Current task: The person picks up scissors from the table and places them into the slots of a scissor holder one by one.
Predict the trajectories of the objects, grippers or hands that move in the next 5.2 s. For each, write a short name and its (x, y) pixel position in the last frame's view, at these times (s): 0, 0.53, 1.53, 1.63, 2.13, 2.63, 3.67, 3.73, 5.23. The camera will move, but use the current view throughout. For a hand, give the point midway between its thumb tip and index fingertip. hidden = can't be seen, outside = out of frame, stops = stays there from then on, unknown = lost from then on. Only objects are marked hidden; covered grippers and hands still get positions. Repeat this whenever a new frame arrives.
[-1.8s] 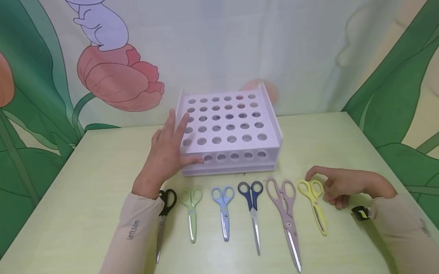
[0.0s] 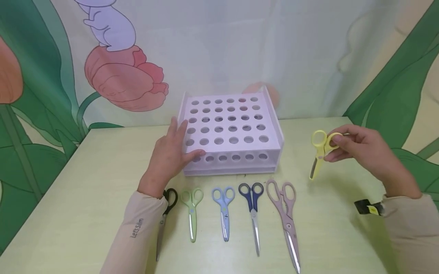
yellow scissors: (321, 152) (305, 125) (277, 120) (276, 120) (270, 126) (268, 131) (264, 137) stops
right hand: (321, 140) (312, 118) (280, 113) (279, 113) (274, 119) (270, 123) (267, 127) (267, 127) (284, 166)

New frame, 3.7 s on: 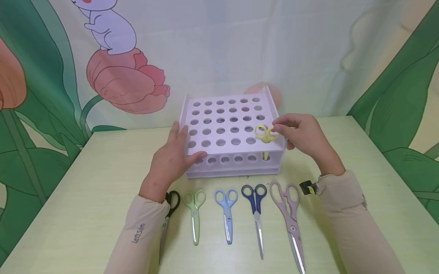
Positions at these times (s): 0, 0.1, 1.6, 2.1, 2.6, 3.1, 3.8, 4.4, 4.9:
large pink scissors: (292, 222) (292, 222) (292, 222) (292, 222) (290, 222) (281, 222) (277, 211) (278, 204) (282, 197)
right hand: (269, 128) (269, 128) (288, 167) (287, 190) (287, 196) (286, 199) (290, 193) (290, 181) (293, 171)

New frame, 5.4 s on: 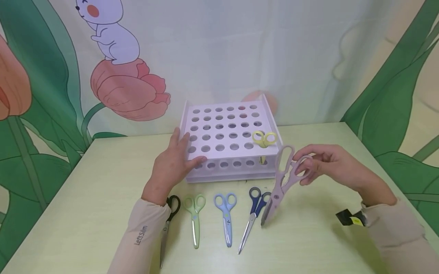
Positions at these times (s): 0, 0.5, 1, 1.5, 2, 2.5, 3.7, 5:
large pink scissors: (280, 189) (278, 183) (276, 180) (259, 175) (254, 164) (246, 150) (243, 147) (242, 147)
right hand: (292, 160) (288, 154) (287, 151) (273, 145) (265, 132) (257, 122) (255, 119) (254, 119)

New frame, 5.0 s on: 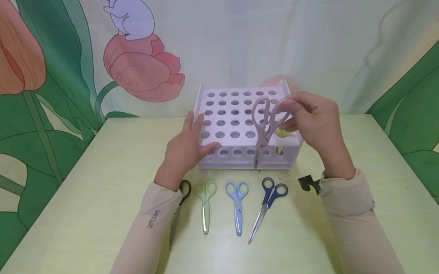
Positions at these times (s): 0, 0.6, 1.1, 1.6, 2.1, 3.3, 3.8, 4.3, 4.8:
large pink scissors: (263, 137) (264, 125) (271, 113) (267, 114) (253, 125) stops
right hand: (276, 107) (282, 101) (301, 90) (290, 93) (265, 101) (262, 101) stops

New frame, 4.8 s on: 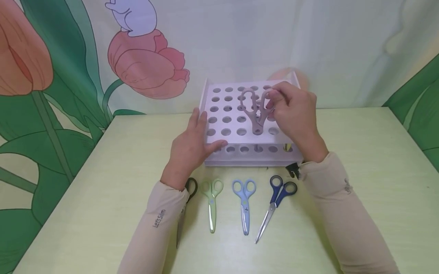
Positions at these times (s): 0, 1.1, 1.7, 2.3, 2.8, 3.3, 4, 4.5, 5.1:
navy blue scissors: (273, 205) (273, 205) (273, 205) (273, 205) (270, 211) (276, 201) (295, 182) (298, 190) (282, 159)
right hand: (265, 96) (286, 116) (287, 153) (286, 176) (284, 194) (289, 181) (300, 158) (295, 152) (291, 133)

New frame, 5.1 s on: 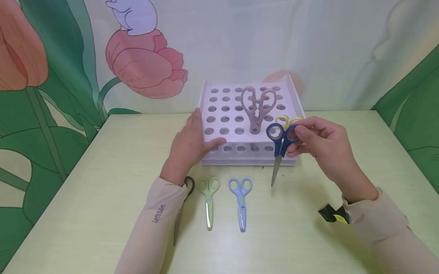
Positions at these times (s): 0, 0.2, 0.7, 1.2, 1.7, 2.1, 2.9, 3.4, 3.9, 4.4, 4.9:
navy blue scissors: (279, 157) (271, 150) (250, 118) (233, 117) (225, 125) (225, 129) stops
right hand: (286, 132) (281, 124) (269, 98) (244, 104) (230, 111) (227, 117) (229, 112) (248, 112) (251, 159) (245, 178) (241, 185)

